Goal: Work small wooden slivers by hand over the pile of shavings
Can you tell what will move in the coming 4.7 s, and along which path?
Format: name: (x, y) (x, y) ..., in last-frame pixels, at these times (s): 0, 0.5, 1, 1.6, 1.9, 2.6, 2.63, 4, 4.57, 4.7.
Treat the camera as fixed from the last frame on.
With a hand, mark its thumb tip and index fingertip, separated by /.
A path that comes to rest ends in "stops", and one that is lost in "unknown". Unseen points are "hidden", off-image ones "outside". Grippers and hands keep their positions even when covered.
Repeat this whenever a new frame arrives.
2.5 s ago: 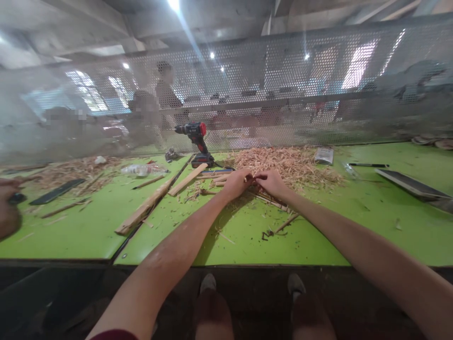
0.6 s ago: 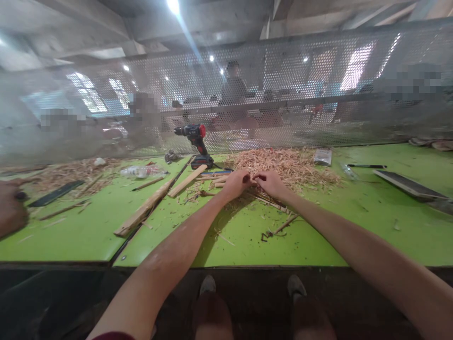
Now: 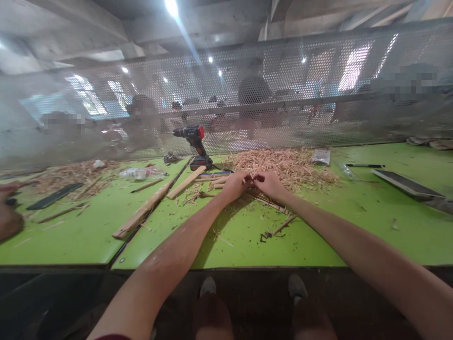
left hand: (249, 180)/(250, 183) (246, 179)/(247, 182) (242, 177)/(244, 179) (241, 176)/(242, 179) (239, 176)/(240, 179) (238, 175)/(240, 179) (238, 176)/(240, 179) (246, 180)/(248, 183) stops

